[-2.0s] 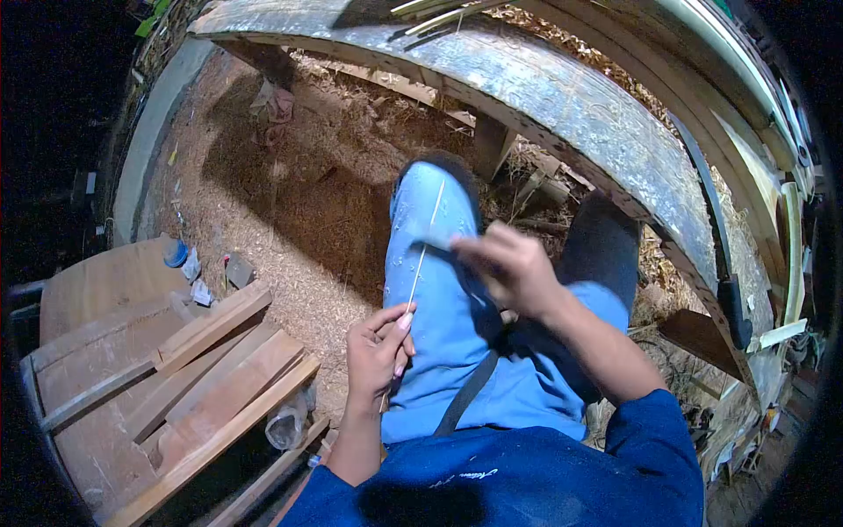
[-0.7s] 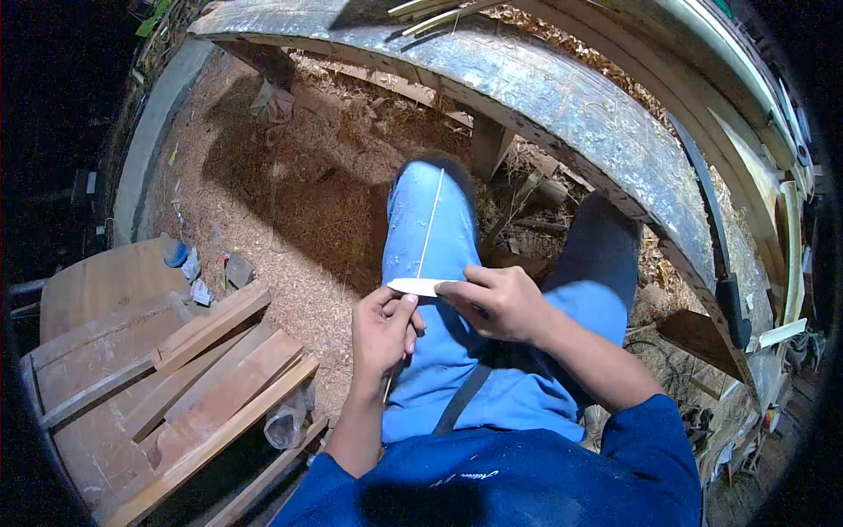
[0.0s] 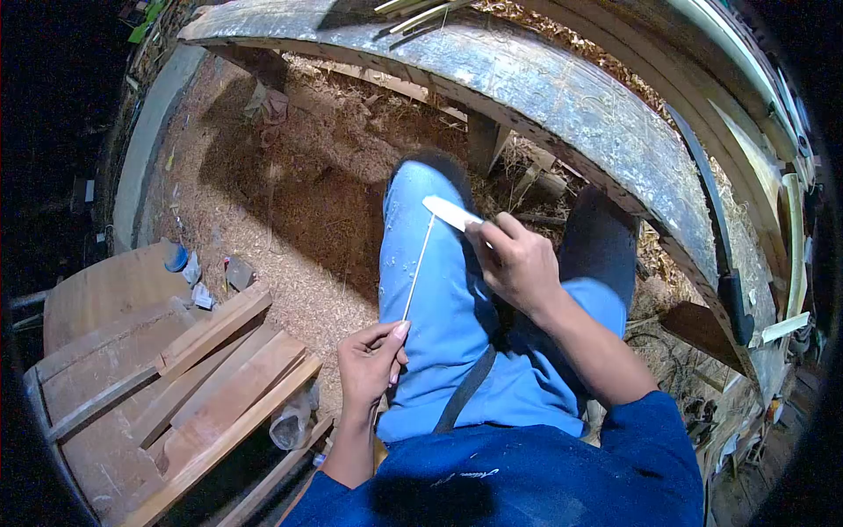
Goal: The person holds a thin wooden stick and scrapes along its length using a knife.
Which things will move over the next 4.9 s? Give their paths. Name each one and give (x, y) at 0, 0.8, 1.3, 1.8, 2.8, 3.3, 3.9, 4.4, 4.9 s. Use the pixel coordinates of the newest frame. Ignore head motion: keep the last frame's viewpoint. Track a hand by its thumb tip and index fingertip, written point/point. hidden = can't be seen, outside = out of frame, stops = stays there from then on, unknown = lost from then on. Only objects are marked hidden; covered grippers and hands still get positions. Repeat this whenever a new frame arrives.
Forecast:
thin wooden stick: (407, 307) (409, 306) (408, 303) (413, 308) (406, 306) (406, 305) (409, 307) (413, 319) (427, 326)
small knife: (468, 223) (465, 234) (448, 262) (450, 257) (475, 226) (452, 246) (467, 218) (495, 196) (508, 212)
left hand: (404, 329)/(407, 324) (408, 325)/(409, 326) (404, 317)/(411, 320) (404, 321)/(417, 327) (397, 320)/(413, 330) (401, 322)/(415, 331) (405, 319)/(418, 328) (405, 332)/(418, 342) (418, 338)/(426, 345)
right hand: (480, 246)/(475, 230) (477, 250)/(472, 235) (467, 274)/(456, 259) (468, 271)/(462, 253) (480, 240)/(478, 223) (469, 268)/(462, 256) (475, 231)/(475, 222) (500, 223)/(504, 198) (471, 216)/(469, 229)

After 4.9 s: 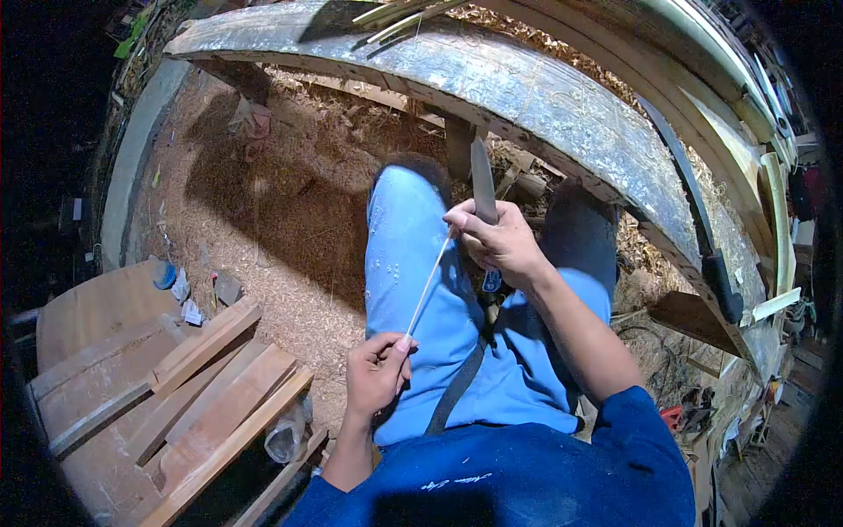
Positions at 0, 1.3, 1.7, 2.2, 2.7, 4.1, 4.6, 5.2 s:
thin wooden stick: (412, 324) (397, 342) (398, 342) (396, 341) (399, 347) (389, 330) stops
small knife: (486, 208) (440, 252) (438, 256) (441, 260) (463, 238) (494, 235) (470, 257) (457, 252)
left hand: (405, 337)/(414, 344) (410, 264)/(412, 251) (411, 267)/(411, 252) (410, 266)/(413, 254) (413, 270)/(419, 257) (407, 259)/(409, 245) (406, 257)/(408, 249) (406, 263)/(413, 255)
right hand: (450, 214)/(449, 227) (441, 266)/(436, 233) (443, 270)/(439, 250) (448, 269)/(447, 253) (456, 240)/(463, 228) (499, 215)/(482, 228) (481, 276)/(467, 241) (478, 282)/(458, 249)

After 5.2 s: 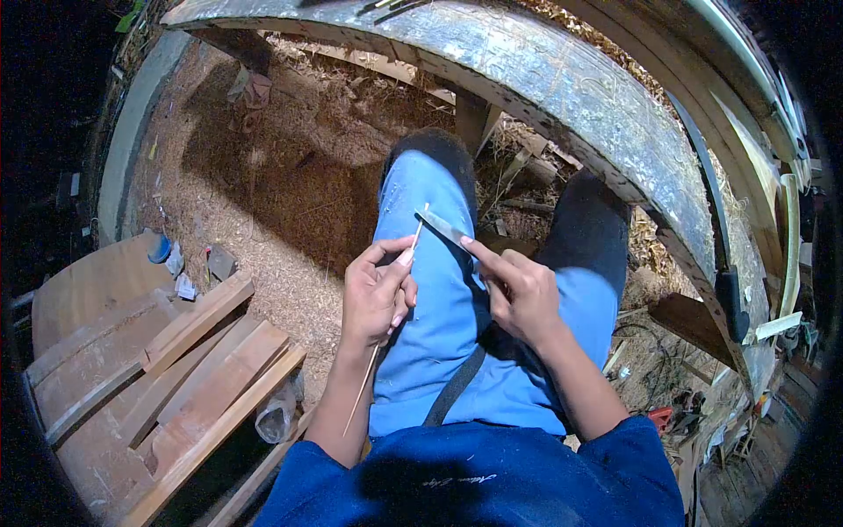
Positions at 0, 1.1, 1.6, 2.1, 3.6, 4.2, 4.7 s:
thin wooden stick: (386, 323) (385, 340) (386, 345) (393, 320) (395, 325) (398, 320) (421, 322)
small knife: (464, 242) (452, 244) (473, 217) (447, 249) (459, 236) (485, 217) (510, 210)
left hand: (407, 251)/(415, 242) (402, 264)/(408, 250) (399, 276)/(405, 260) (418, 236)/(413, 239) (417, 253)/(418, 249) (420, 256)/(425, 246) (435, 319)/(442, 296)
right hand: (484, 275)/(465, 239) (475, 284)/(452, 241) (490, 254)/(480, 215) (474, 283)/(453, 245) (482, 269)/(468, 230) (470, 241)/(472, 228) (481, 232)/(484, 245)

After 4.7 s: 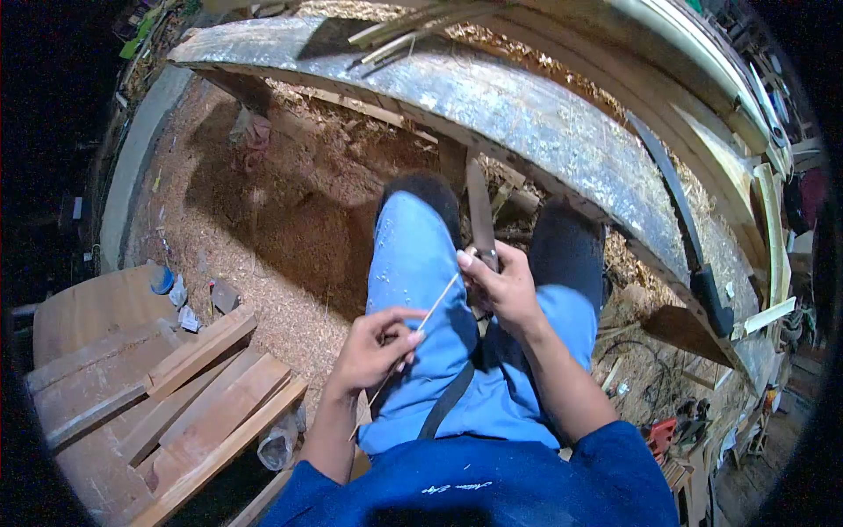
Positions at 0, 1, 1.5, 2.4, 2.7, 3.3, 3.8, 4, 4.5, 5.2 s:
thin wooden stick: (410, 340) (469, 264) (321, 214) (412, 248) (412, 253) (418, 267) (409, 247) (415, 247) (405, 264) (387, 271)
small knife: (483, 237) (654, 184) (581, 190) (419, 306) (421, 316) (461, 240) (414, 312) (421, 308) (440, 262) (424, 302)
left hand: (422, 337)/(428, 318) (354, 291)/(371, 314) (329, 306)/(347, 314) (398, 313)/(397, 319) (399, 315)/(399, 319) (405, 337)/(405, 337) (391, 309)/(400, 312) (396, 311)/(404, 312) (394, 336)/(399, 337) (374, 336)/(377, 338)
right hand: (458, 258)/(462, 270) (640, 181)/(615, 208) (595, 184)/(543, 194) (439, 324)/(417, 300) (445, 335)/(422, 311) (476, 263)/(465, 234) (440, 330)/(415, 306) (446, 330)/(421, 305) (462, 286)/(445, 258) (444, 317)/(424, 294)

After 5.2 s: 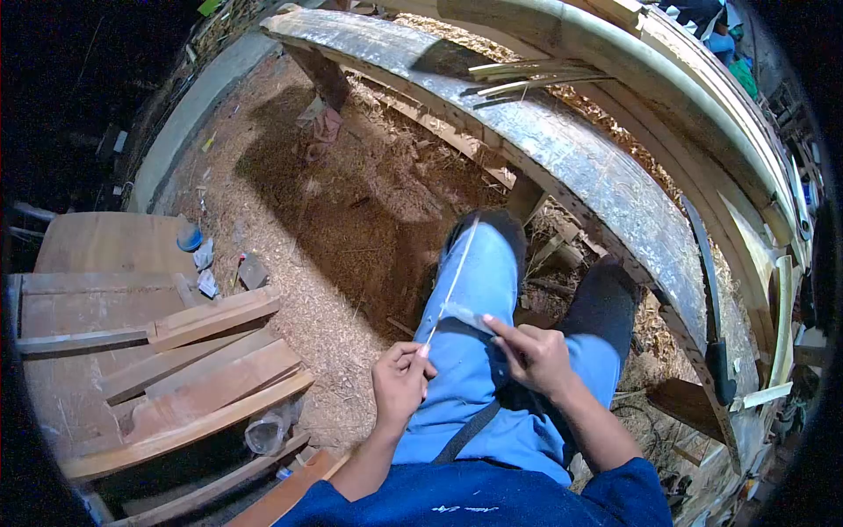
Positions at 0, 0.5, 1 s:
thin wooden stick: (450, 290) (477, 276) (474, 279)
left hand: (423, 348)/(425, 350) (446, 326)/(447, 328) (449, 333)/(451, 332)

